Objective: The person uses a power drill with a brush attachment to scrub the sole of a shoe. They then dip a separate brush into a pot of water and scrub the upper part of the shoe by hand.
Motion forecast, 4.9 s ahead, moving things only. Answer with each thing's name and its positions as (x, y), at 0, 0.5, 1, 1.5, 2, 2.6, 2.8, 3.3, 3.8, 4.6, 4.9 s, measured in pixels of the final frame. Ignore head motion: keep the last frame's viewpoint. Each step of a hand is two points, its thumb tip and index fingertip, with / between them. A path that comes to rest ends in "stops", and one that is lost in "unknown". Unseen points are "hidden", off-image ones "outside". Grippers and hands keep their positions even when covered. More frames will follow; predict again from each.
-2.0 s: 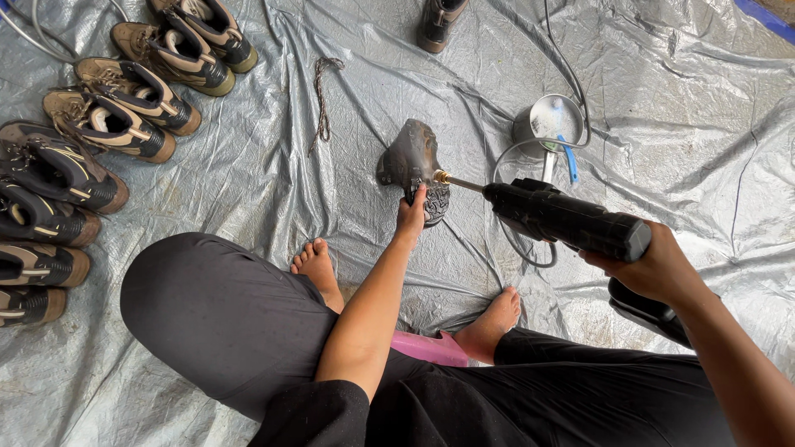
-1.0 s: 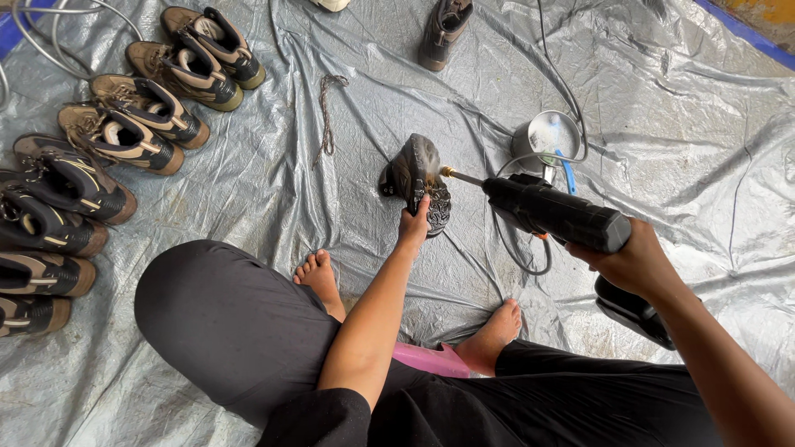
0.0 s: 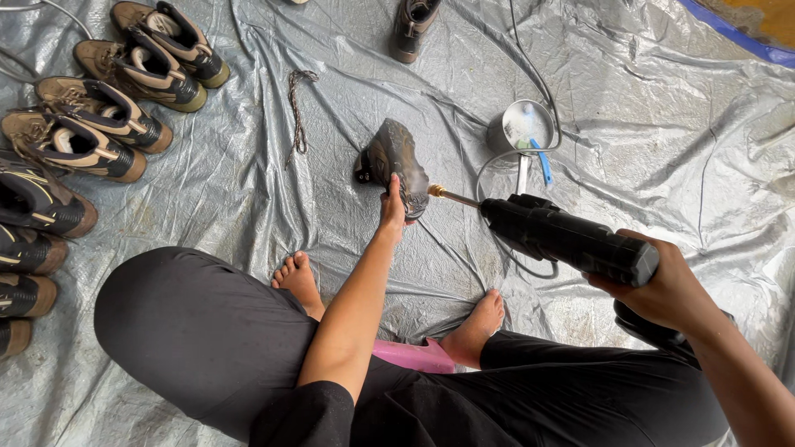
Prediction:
unlaced brown hiking boot: (396, 164) (393, 161) (395, 168) (413, 166) (413, 171) (412, 165) (417, 160) (402, 156) (399, 154) (399, 157) (404, 165)
black cordless pressure washer gun: (565, 240) (556, 248) (555, 243) (556, 233) (549, 245) (545, 249) (543, 247) (536, 238) (546, 214) (569, 207) (585, 217)
left hand: (393, 175)/(401, 193) (386, 171)/(405, 184) (407, 184)/(390, 190) (412, 205)/(379, 182) (411, 213)/(377, 199) (403, 196)/(371, 172) (402, 177)/(379, 152) (388, 141)/(361, 122) (387, 141)/(359, 122) (382, 143)/(353, 133) (382, 148)/(375, 117)
right hand: (591, 277)/(602, 263) (586, 290)/(600, 278) (579, 281)/(593, 271) (578, 274)/(589, 263) (572, 285)/(587, 276) (570, 290)/(580, 280) (569, 290)/(581, 277) (559, 275)/(573, 268) (569, 252)/(580, 242) (590, 248)/(605, 236) (607, 260)/(620, 247)

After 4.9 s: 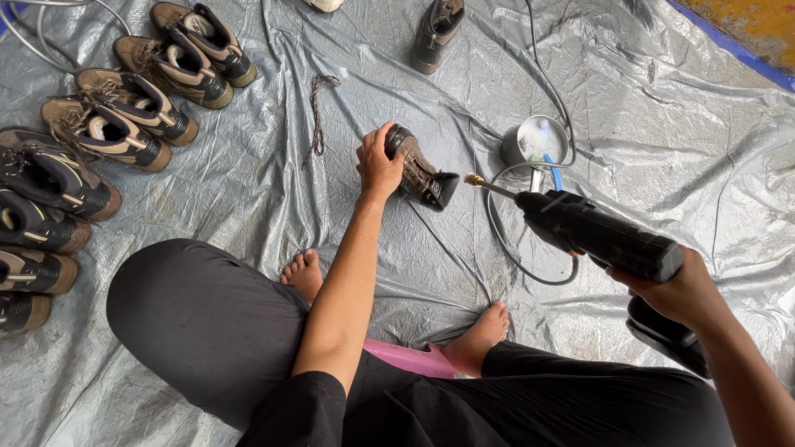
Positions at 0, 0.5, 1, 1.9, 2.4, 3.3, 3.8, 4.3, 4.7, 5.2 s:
unlaced brown hiking boot: (419, 171) (412, 187) (405, 190) (415, 181) (421, 170) (418, 174) (416, 172) (417, 187) (412, 203) (395, 202)
black cordless pressure washer gun: (595, 233) (575, 249) (570, 240) (553, 225) (559, 221) (556, 231) (550, 234) (557, 239) (556, 249) (529, 242)
left hand: (398, 154)/(393, 123) (415, 161)/(406, 139) (406, 153)/(390, 139) (406, 141)/(380, 148) (402, 145)/(383, 126) (402, 152)/(383, 134) (399, 155)/(381, 136) (390, 163)/(379, 156) (394, 193)/(374, 184) (430, 216)/(420, 212)
right hand: (615, 277)/(629, 264) (597, 289)/(610, 284) (591, 282)/(596, 270) (574, 262)/(582, 248) (575, 258)/(591, 248) (575, 268)/(583, 259) (567, 270)/(578, 263) (576, 277)/(587, 268) (578, 285)/(592, 275) (552, 273)/(557, 267)

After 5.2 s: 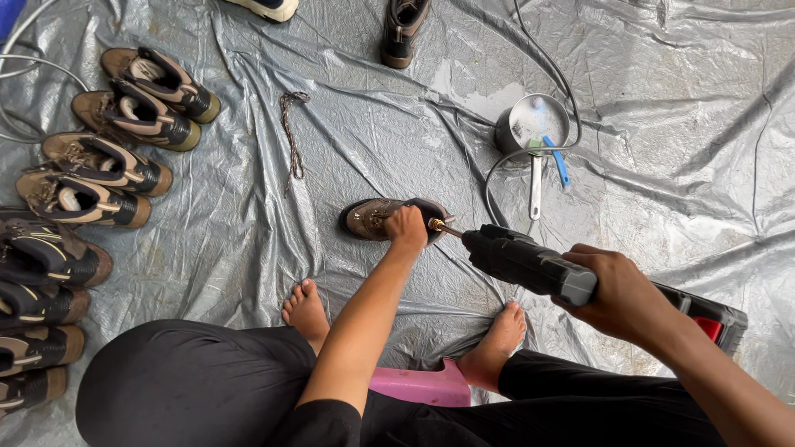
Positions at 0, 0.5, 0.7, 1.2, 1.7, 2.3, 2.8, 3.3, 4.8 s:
unlaced brown hiking boot: (388, 217) (400, 218) (393, 217) (389, 220) (385, 217) (389, 219) (389, 218) (398, 213) (363, 178)
black cordless pressure washer gun: (528, 263) (534, 257) (519, 252) (506, 228) (487, 222) (486, 220) (492, 225) (504, 218) (510, 207)
left hand: (427, 226)/(415, 223) (411, 214)/(402, 221) (380, 211)/(379, 220) (365, 224)/(339, 222) (376, 214)/(342, 218) (376, 212)/(345, 221) (378, 210)/(346, 218) (390, 205)/(362, 208) (354, 160)/(325, 143)
right hand: (557, 298)/(563, 290) (564, 293)/(567, 277) (549, 287)/(551, 268) (531, 256)/(545, 252) (499, 246)/(508, 250) (496, 244)/(503, 238) (499, 238)/(511, 231) (514, 240)/(522, 247) (521, 233)/(528, 242)

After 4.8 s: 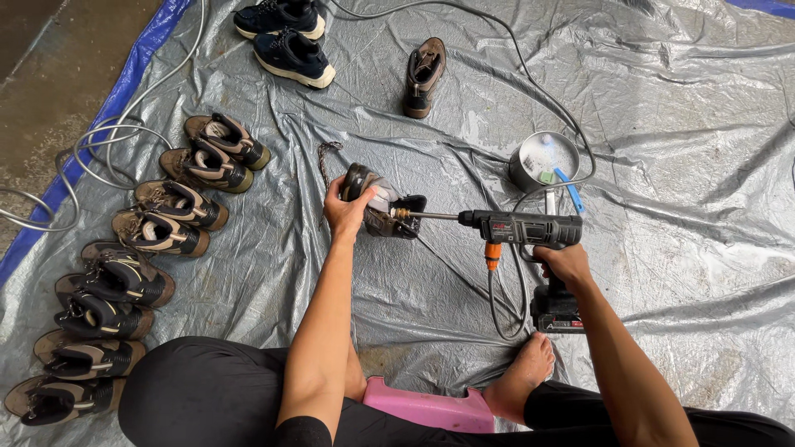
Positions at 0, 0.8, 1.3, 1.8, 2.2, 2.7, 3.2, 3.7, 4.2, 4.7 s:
unlaced brown hiking boot: (384, 206) (375, 195) (376, 197) (378, 200) (379, 196) (382, 194) (386, 193) (396, 195) (384, 194) (382, 191)
left hand: (376, 190)/(352, 177) (375, 176)/(350, 152) (349, 183)/(335, 192) (354, 183)/(339, 190) (357, 181)/(342, 186) (363, 174)/(350, 177) (377, 176)/(364, 173) (404, 196)/(391, 160) (374, 175)/(353, 162) (359, 170)/(349, 174)
right hand: (534, 253)/(541, 262) (535, 237)/(547, 248) (529, 242)/(536, 253) (529, 245)/(535, 253) (529, 249)/(533, 255) (524, 249)/(528, 257) (528, 242)/(534, 251) (531, 237)/(542, 248) (534, 243)/(541, 251) (527, 244)/(533, 252)

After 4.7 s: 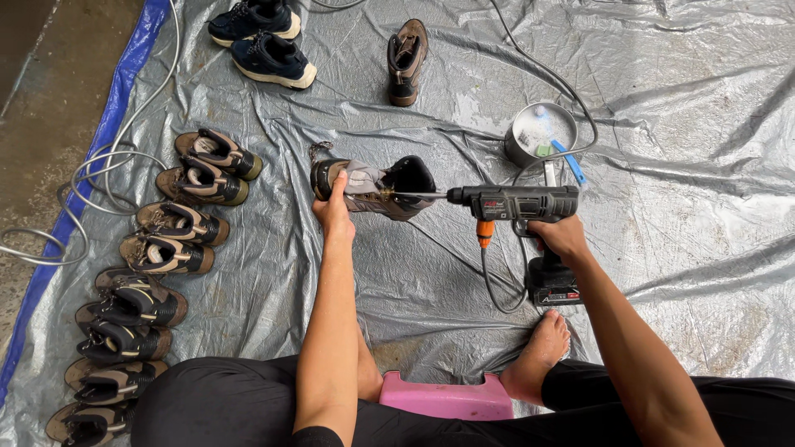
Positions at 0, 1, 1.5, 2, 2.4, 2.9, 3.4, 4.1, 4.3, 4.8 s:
unlaced brown hiking boot: (371, 189) (370, 183) (376, 190) (370, 189) (351, 205) (360, 204) (364, 203) (368, 191) (370, 187) (377, 171)
black cordless pressure washer gun: (514, 204) (513, 199) (516, 187) (519, 189) (522, 192) (535, 190) (530, 189) (522, 193) stops
left hand: (345, 171)/(337, 175) (353, 163)/(340, 166) (375, 172)/(350, 153) (370, 181)/(348, 154) (343, 180)/(321, 176) (335, 186)/(326, 194) (339, 183)/(328, 194) (353, 164)/(340, 164) (364, 163)/(342, 148) (388, 178)/(372, 140)
right hand: (526, 224)/(533, 231) (527, 216)/(534, 225) (532, 202)/(549, 201) (533, 202)/(559, 203) (536, 206)/(557, 207) (550, 204)/(570, 205) (541, 198)/(557, 203) (534, 205)/(553, 204) stops

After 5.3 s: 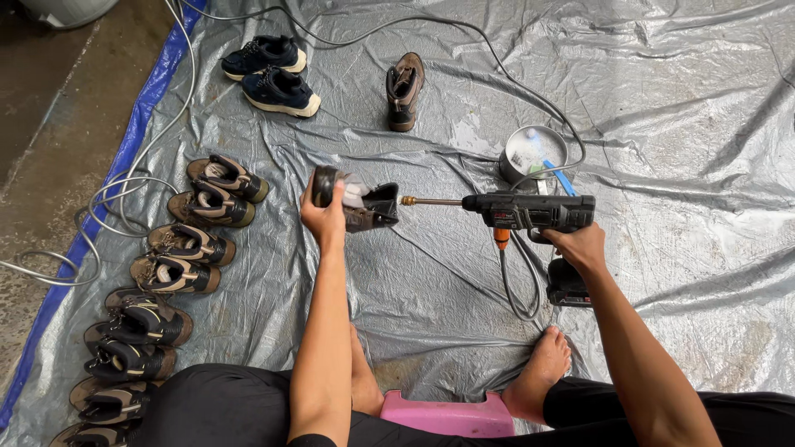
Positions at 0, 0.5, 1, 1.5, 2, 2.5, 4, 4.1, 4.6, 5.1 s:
unlaced brown hiking boot: (356, 202) (388, 200) (443, 227) (445, 244) (451, 239) (457, 246) (436, 201) (445, 202) (426, 225) (445, 229)
black cordless pressure washer gun: (530, 212) (566, 200) (646, 194) (674, 254) (652, 258) (644, 269) stops
left hand: (343, 184)/(317, 173) (377, 184)/(360, 171) (464, 258)/(478, 242) (466, 282)/(478, 262) (453, 277)/(480, 249) (454, 232)/(438, 212) (433, 230)/(406, 184) (444, 236)/(413, 182) (434, 230)/(405, 226) (430, 248)/(429, 264)
right hand: (542, 228)/(556, 237) (561, 217)/(574, 230) (624, 210)/(618, 229) (654, 254)/(640, 266) (633, 263)/(612, 289) (573, 271)/(601, 275) (476, 233)/(464, 237) (471, 236)/(458, 238) (435, 245)/(444, 242) (445, 234)/(455, 246)

